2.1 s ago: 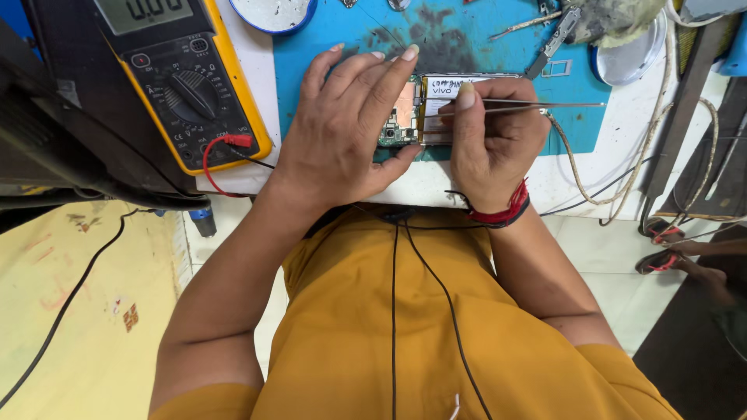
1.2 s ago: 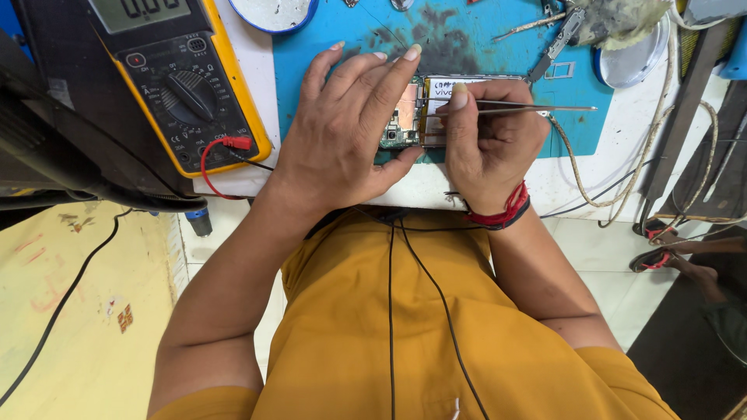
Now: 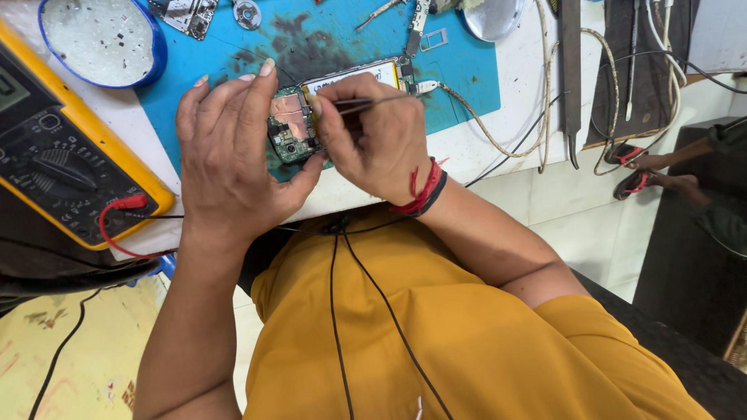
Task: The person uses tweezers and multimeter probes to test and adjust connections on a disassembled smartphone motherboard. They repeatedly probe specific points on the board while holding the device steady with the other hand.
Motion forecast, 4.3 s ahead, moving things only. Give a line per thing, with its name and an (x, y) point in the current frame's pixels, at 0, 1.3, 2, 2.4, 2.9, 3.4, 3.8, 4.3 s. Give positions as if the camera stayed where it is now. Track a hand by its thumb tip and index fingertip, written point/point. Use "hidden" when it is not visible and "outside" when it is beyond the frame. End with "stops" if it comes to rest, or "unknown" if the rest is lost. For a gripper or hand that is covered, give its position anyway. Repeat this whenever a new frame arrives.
metal tweezers: (356, 104) (589, 77) (569, 94) (586, 110) (625, 61) (622, 144) (542, 109) (407, 85)
left hand: (313, 154)/(264, 71) (311, 154)/(260, 68) (536, 34)/(527, 21) unknown
right hand: (317, 101)/(328, 96) (580, 64)/(578, 45) (558, 91)/(559, 74) (582, 93)/(578, 77) (624, 58)/(613, 50) (616, 138)/(607, 135) (532, 109)/(514, 104) (400, 83)/(398, 62)

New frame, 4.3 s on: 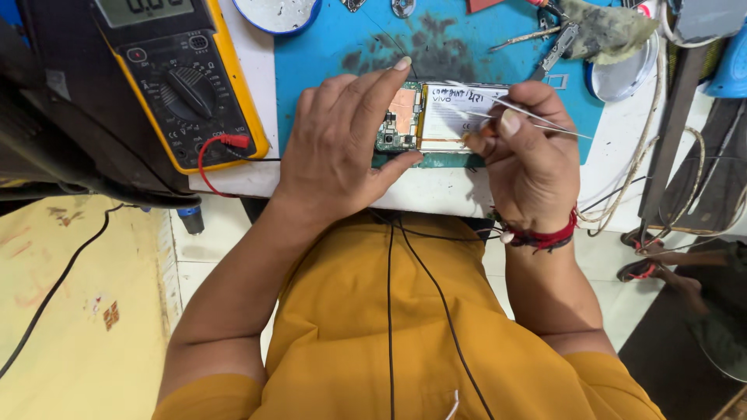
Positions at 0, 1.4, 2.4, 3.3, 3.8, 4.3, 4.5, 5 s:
metal tweezers: (519, 115) (499, 141) (504, 112) (498, 104) (493, 95) (501, 89) (496, 86) (492, 92)
left hand: (416, 160)/(400, 61) (420, 156)/(401, 59) (422, 160)/(407, 55) (420, 155)/(406, 56) (430, 147)/(413, 54) (426, 147)/(412, 50) stops
right hand: (515, 112)/(518, 91) (454, 115)/(467, 114) (449, 93)/(464, 106) (444, 93)/(460, 102) (449, 90)/(467, 90) (450, 84)/(465, 91) (452, 86)/(464, 93) (443, 86)/(460, 94)

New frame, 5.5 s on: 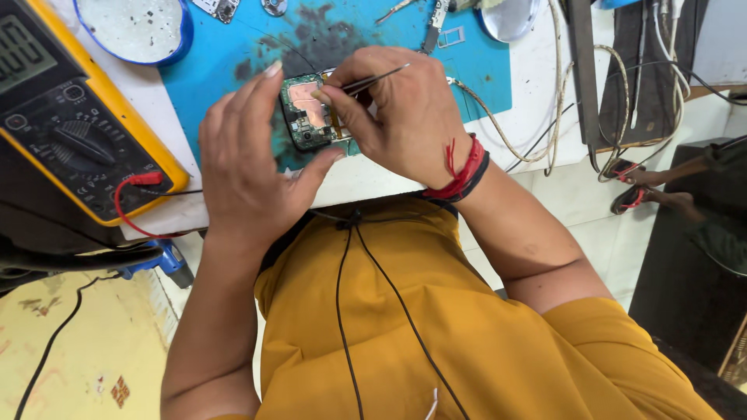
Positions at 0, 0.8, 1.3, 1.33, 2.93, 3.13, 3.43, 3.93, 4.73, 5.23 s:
metal tweezers: (360, 84) (351, 81) hidden hidden hidden hidden hidden (488, 37) (457, 44) (464, 44)
yellow digital multimeter: (64, 117) (64, 117) (64, 117) (64, 117) outside outside stops
black multimeter probe lead: (391, 219) (391, 219) (391, 219) (391, 219) (326, 208) (321, 204) (320, 204) (343, 211) (355, 211) (353, 209)
left hand: (342, 151)/(275, 81) (262, 226)/(231, 214) (284, 223)/(274, 200) (299, 226)/(291, 201) (322, 212)/(345, 212) (316, 213)/(342, 209) (319, 212)/(344, 209) (340, 221)/(352, 213) (350, 225)/(359, 216) (351, 218)/(358, 210)
right hand: (322, 93)/(338, 87) (318, 94)/(336, 97) (485, 22)/(501, 25) (480, 35)/(496, 34) unknown

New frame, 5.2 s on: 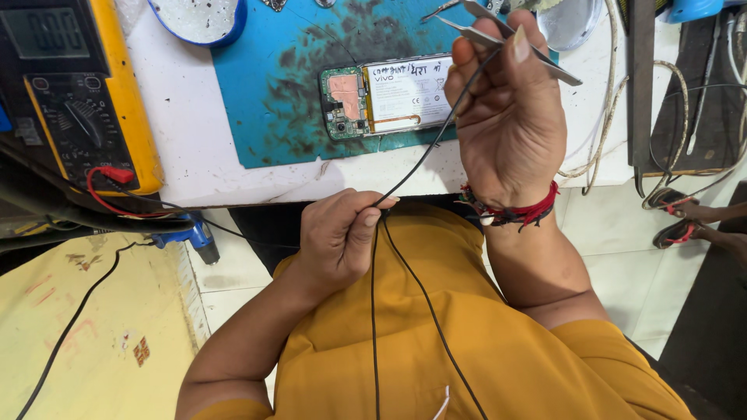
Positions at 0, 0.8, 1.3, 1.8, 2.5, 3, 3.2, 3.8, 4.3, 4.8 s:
metal tweezers: (514, 44) (511, 75) (489, 87) (482, 86) (442, 117) (433, 123) stops
black multimeter probe lead: (383, 198) (412, 191) (414, 191) (416, 187) (404, 186) stops
red multimeter probe lead: (142, 217) (139, 213) (145, 202) (148, 196) (143, 197) (140, 200) (139, 201) stops
left hand: (379, 207)/(387, 201) (315, 110)/(313, 96) (325, 125)/(337, 103) (323, 131)/(342, 106) (335, 145)/(339, 103) stops
right hand: (532, 51)/(519, 21) (504, 75)/(513, 58) (468, 84)/(483, 68) (460, 85)/(474, 68) (408, 111)/(422, 99) (398, 112)/(412, 101) stops

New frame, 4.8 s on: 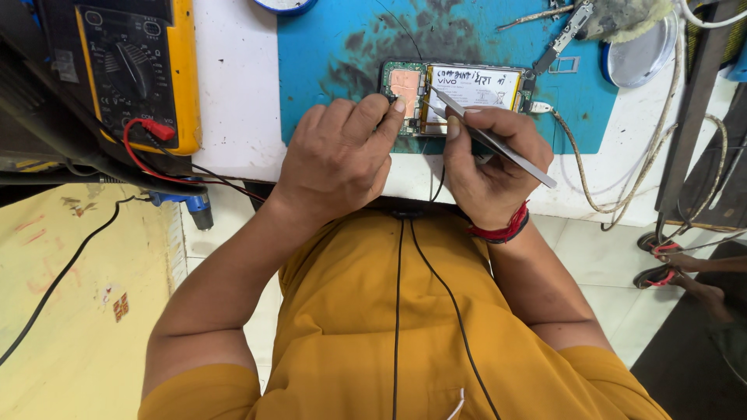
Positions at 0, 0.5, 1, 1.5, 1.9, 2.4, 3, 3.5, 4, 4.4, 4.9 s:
metal tweezers: (491, 140) (491, 141) (490, 141) (531, 118) (546, 116) (551, 115) (535, 123) (517, 125) (515, 126) (507, 130) (501, 133)
left hand: (378, 139)/(395, 101) (377, 137)/(394, 101) (377, 139)/(395, 102) (410, 110)/(406, 82) (401, 101)/(401, 101) (409, 96)/(409, 97) (401, 99)/(394, 79) (366, 100)/(386, 71) (361, 104)/(387, 76) (370, 102)/(385, 75) (370, 96)/(384, 74)
right hand: (458, 120)/(475, 114) (457, 120)/(473, 115) (456, 119)/(473, 116) (499, 103)/(521, 98) (513, 99)/(532, 97) (516, 100)/(536, 97) (499, 108)/(519, 104) (481, 113)/(502, 104) (478, 113)/(499, 104) (468, 114)/(487, 107) (463, 115)/(481, 109)

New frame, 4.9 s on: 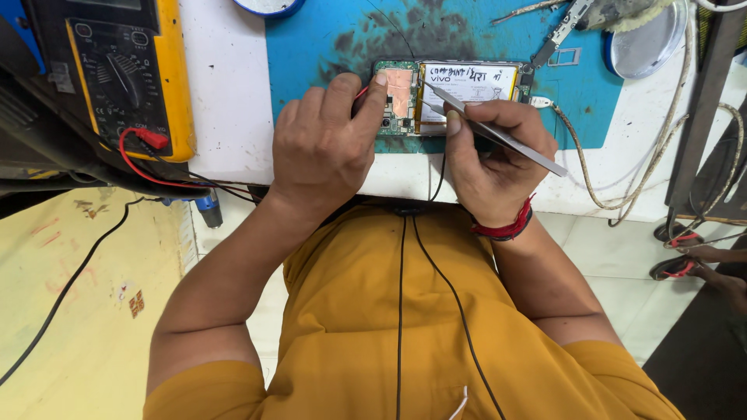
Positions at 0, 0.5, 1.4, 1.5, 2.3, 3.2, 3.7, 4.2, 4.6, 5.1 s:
metal tweezers: (495, 133) (490, 135) (487, 138) (487, 138) (499, 122) (528, 94) (463, 56) (490, 48) (553, 67) (582, 119)
black multimeter probe lead: (435, 195) (433, 196) (432, 197) (432, 197) (429, 196) (428, 195) (426, 194) (428, 194) (440, 194) (453, 191)
red multimeter probe lead: (189, 186) (188, 185) (189, 186) (189, 187) (189, 186) (188, 182) (186, 184) (187, 182) (187, 180) (250, 188)
left hand: (361, 100)/(375, 77) (360, 102)/(376, 78) (362, 102)/(377, 77) (362, 102)/(376, 78) (360, 103)/(377, 80) (362, 103)/(377, 78) (364, 101)/(375, 78) (364, 98)/(375, 77) (356, 103)/(373, 75) (428, 183)/(431, 183)
right hand: (456, 115)/(474, 110) (452, 116)/(471, 111) (451, 115)/(468, 112) (451, 115)/(468, 112) (459, 110)/(481, 103) (473, 104)/(503, 76) (418, 78)/(453, 83) (444, 51)/(470, 68) (509, 67)/(522, 93) (512, 125)/(527, 136)

